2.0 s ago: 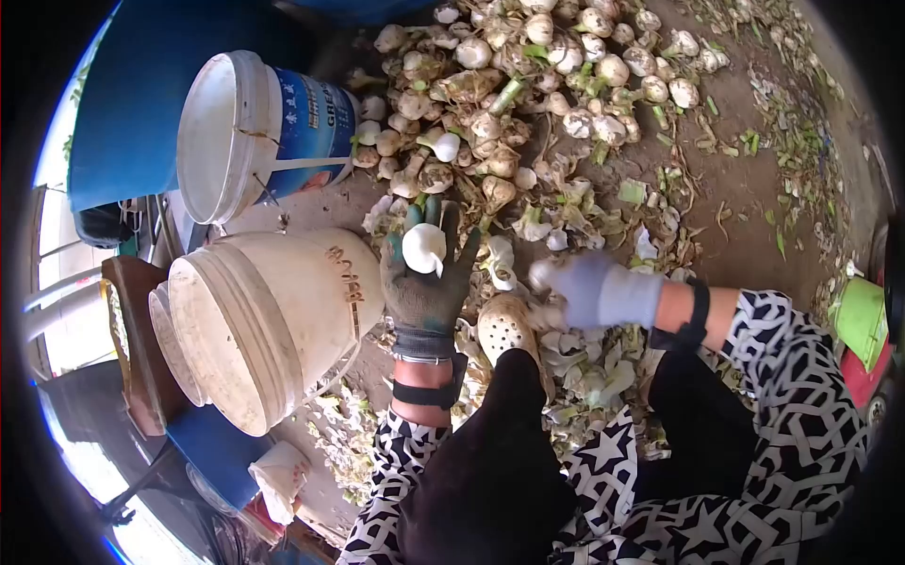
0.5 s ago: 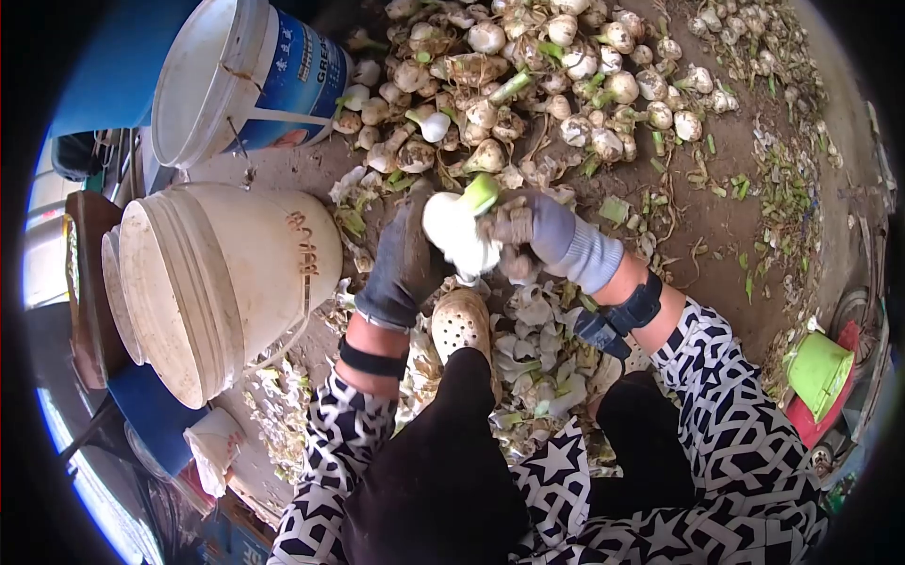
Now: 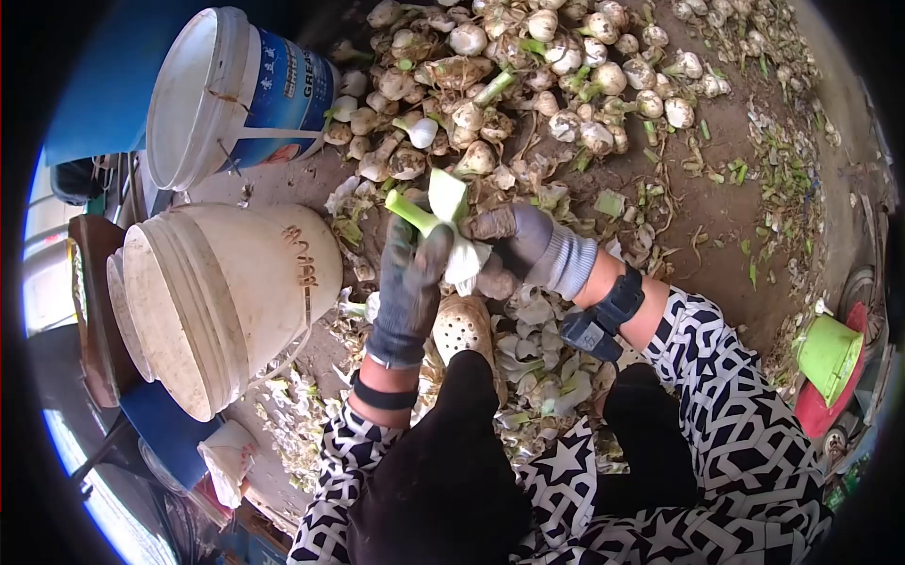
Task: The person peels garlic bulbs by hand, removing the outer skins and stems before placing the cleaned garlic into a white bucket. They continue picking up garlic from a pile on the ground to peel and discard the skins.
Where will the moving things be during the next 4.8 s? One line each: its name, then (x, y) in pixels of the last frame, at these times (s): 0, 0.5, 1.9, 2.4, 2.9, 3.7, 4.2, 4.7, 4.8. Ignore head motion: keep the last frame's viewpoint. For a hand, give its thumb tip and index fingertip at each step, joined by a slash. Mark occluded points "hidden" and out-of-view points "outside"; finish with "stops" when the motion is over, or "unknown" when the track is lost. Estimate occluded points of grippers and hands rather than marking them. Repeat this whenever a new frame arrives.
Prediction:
garlic bulb with green stem: (444, 243) (311, 244) hidden hidden hidden hidden hidden hidden hidden
garlic bulb with short stem: hidden hidden (430, 265) (420, 274) (305, 279) hidden hidden hidden hidden
garlic bulb with green stem: hidden (411, 207) (411, 207) (411, 207) (411, 207) (382, 241) (397, 241) (423, 264) (432, 252)
left hand: (423, 233)/(430, 195) (271, 229)/(305, 199) (431, 254)/(411, 221) (388, 237)/(424, 228) (257, 269)/(281, 237) (398, 261)/(383, 218) (430, 256)/(371, 209) (405, 224)/(416, 215) (408, 230)/(422, 218)
right hand: (471, 216)/(438, 228) (572, 324)/(581, 320) (462, 272)/(456, 271) (512, 262)/(510, 272) (529, 296)/(514, 279) (434, 226)/(425, 208) (414, 222)/(416, 210) (463, 266)/(447, 263) (465, 247)/(454, 252)

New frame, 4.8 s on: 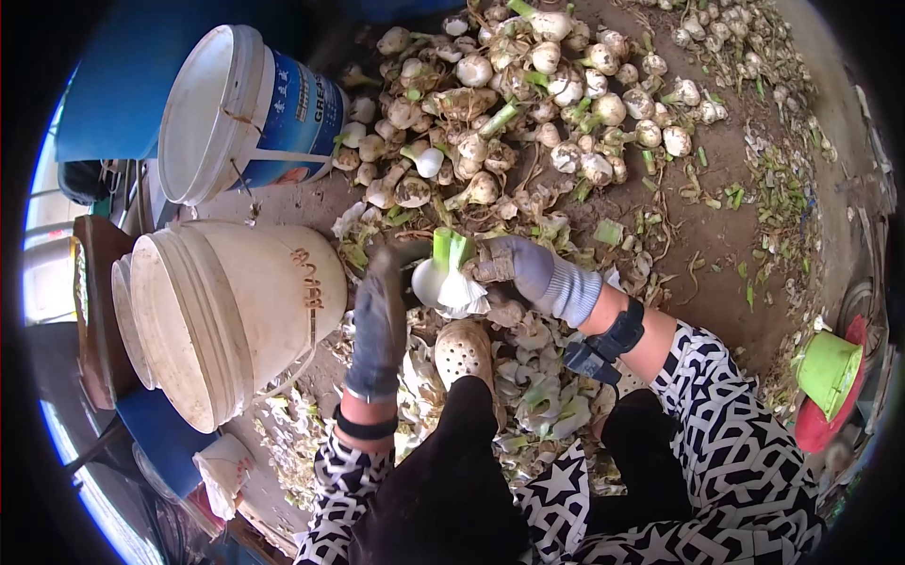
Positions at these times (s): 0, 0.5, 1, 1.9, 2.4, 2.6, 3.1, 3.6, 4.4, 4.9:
garlic bulb with green stem: (438, 281) (402, 298) (387, 268) hidden hidden hidden hidden hidden hidden hidden
garlic bulb with green stem: (482, 186) (482, 186) (482, 186) (462, 239) (449, 258) (453, 285) (424, 258) (348, 224) hidden hidden
garlic bulb with long stem: (472, 147) (472, 147) (472, 147) (472, 147) (472, 147) (472, 147) (472, 147) (472, 147) (450, 174) (456, 199)
left hand: (415, 260)/(429, 248) (360, 250)/(402, 260) (336, 252)/(375, 226) (469, 268)/(430, 226) (421, 246)/(461, 236) (475, 269)/(473, 245) (380, 233)/(416, 222) (311, 207)/(344, 181) (470, 205)/(429, 162) (476, 211)/(442, 176)
right hand: (469, 277)/(458, 281) (541, 325)/(543, 332) (416, 324)/(419, 315) (446, 217)/(457, 218) (481, 248)/(481, 260) (482, 296)/(465, 303) (541, 265)/(528, 311) (517, 310)/(532, 295) (476, 146)/(472, 159) (463, 179)/(463, 171)

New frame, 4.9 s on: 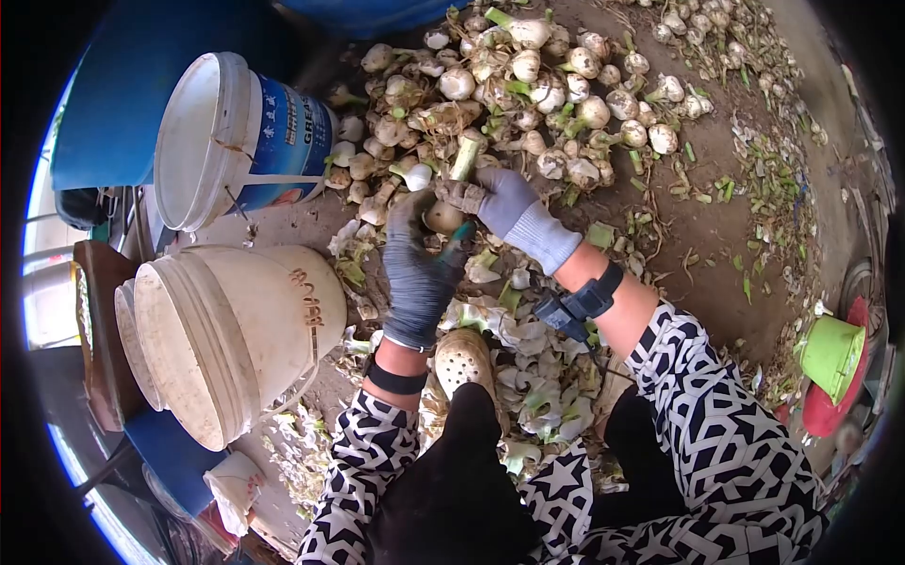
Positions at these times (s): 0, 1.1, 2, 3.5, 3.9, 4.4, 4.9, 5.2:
garlic bulb with long stem: (445, 213) (457, 281) (358, 231) hidden hidden hidden hidden hidden
garlic bulb with short stem: (486, 169) (486, 169) (486, 169) (460, 263) (446, 256) (418, 252) (385, 229) (188, 157)
left hand: (464, 226)/(429, 194) (472, 276)/(459, 243) (309, 225)/(342, 193) (468, 247)/(462, 229) (421, 221)/(461, 216) (392, 219)/(424, 200) (346, 220)/(376, 197) (269, 194)/(306, 172)
right hand: (449, 195)/(449, 186) (494, 265)/(478, 276) (564, 398)/(545, 386) (499, 289)/(486, 294) (529, 231)/(515, 257) (496, 290)/(496, 242) (534, 402)/(516, 395) (603, 222)/(592, 180)

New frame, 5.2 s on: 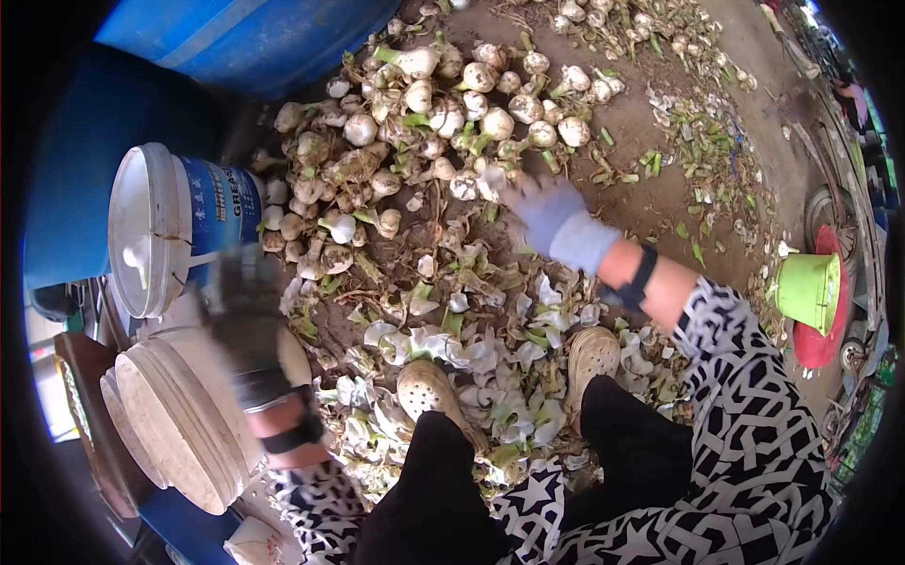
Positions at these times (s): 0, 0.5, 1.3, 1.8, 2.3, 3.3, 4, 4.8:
garlic bulb with green stem: (492, 184) (418, 269) (382, 297) (378, 314) (360, 310) (320, 310) hidden hidden
garlic bulb with green stem: hidden (507, 183) (507, 183) (507, 183) (507, 183) (507, 183) (514, 173) (475, 245)
left hand: (205, 280)/(233, 251) (439, 286)/(392, 242) (353, 278)/(376, 265) (348, 296)/(370, 281) (315, 290)/(353, 266) (298, 291)/(318, 258) (370, 241)/(369, 212) (489, 265)/(468, 233)
right hand: (519, 232)/(500, 194) (440, 267)/(422, 243) (406, 265)/(403, 275) (437, 256)/(431, 272) (416, 314)/(428, 287) (474, 422)/(455, 429) (526, 195)/(506, 171) (542, 243)/(547, 238)

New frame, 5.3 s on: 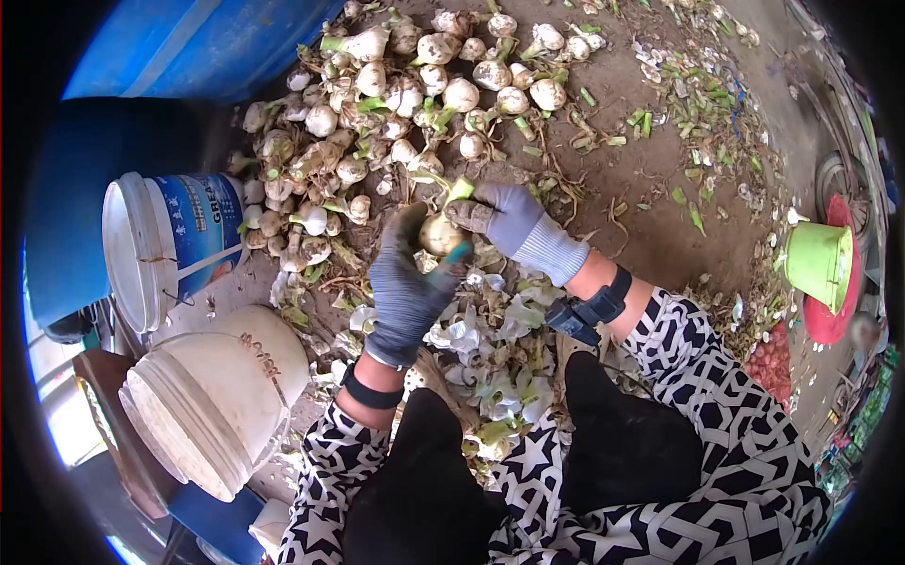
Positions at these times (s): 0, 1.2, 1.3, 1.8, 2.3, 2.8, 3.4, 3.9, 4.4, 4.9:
garlic bulb with green stem: (443, 233) (381, 286) (390, 282) (321, 294) (100, 262) hidden hidden hidden hidden hidden
small garlic bulb with thin stem: (426, 167) (426, 167) (426, 167) (426, 167) (426, 167) (426, 167) (418, 227) (407, 233) (396, 268) (406, 283)
left hand: (464, 247)/(424, 207) (349, 271)/(378, 239) (356, 266)/(389, 237) (295, 258)/(326, 226) (151, 282)/(183, 227) (433, 241)/(414, 210) (435, 246)/(399, 213) (421, 253)/(393, 218) (411, 267)/(395, 240) (400, 282)/(397, 266)
right hand: (457, 214)/(452, 205) (472, 278)/(458, 252) (435, 283)/(437, 259) (487, 332)/(471, 323) (493, 165)/(495, 141) (479, 172)/(472, 152) (431, 210)/(421, 210) (419, 213)/(423, 210) (428, 258)/(413, 254) (431, 267)/(420, 273)

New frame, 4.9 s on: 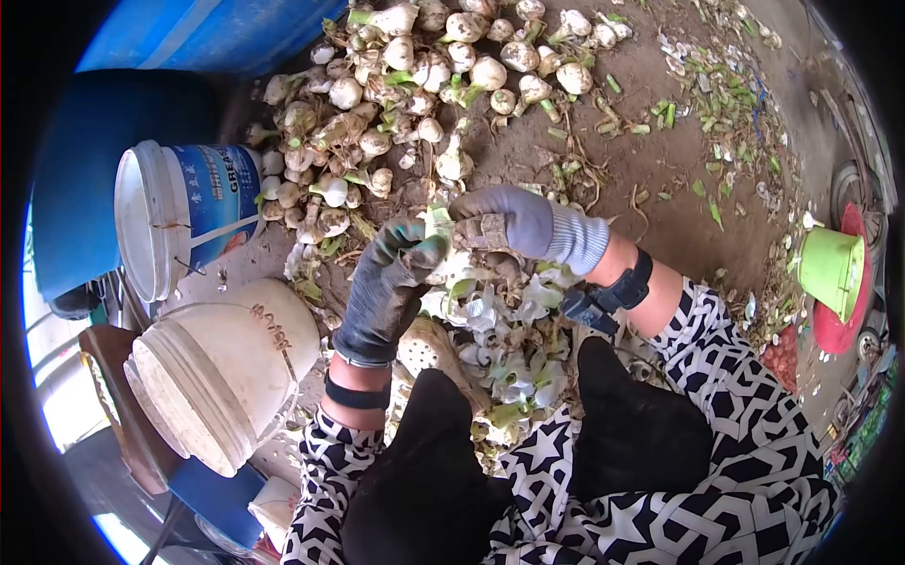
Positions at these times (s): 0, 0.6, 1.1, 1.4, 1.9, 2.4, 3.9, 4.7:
small garlic bulb with thin stem: (431, 251) (397, 254) (380, 239) (388, 243) (374, 233) (381, 226) (159, 230) hidden
garlic bulb with pale stem: (454, 164) (454, 164) (454, 164) (454, 164) (454, 164) (454, 164) (454, 164) (411, 204)
left hand: (426, 248)/(423, 233) (354, 229)/(398, 209) (353, 225)/(375, 204) (390, 228)/(398, 209) (350, 225)/(367, 202) (356, 219)/(376, 208) (169, 269)/(197, 217) (406, 222)/(398, 189)
right hand: (459, 235)/(446, 241) (498, 313)/(492, 307) (431, 309)/(437, 304) (444, 239)/(425, 190) (459, 333)/(445, 313) (415, 271)/(440, 219) (468, 210)/(491, 207) (434, 193)/(429, 192)

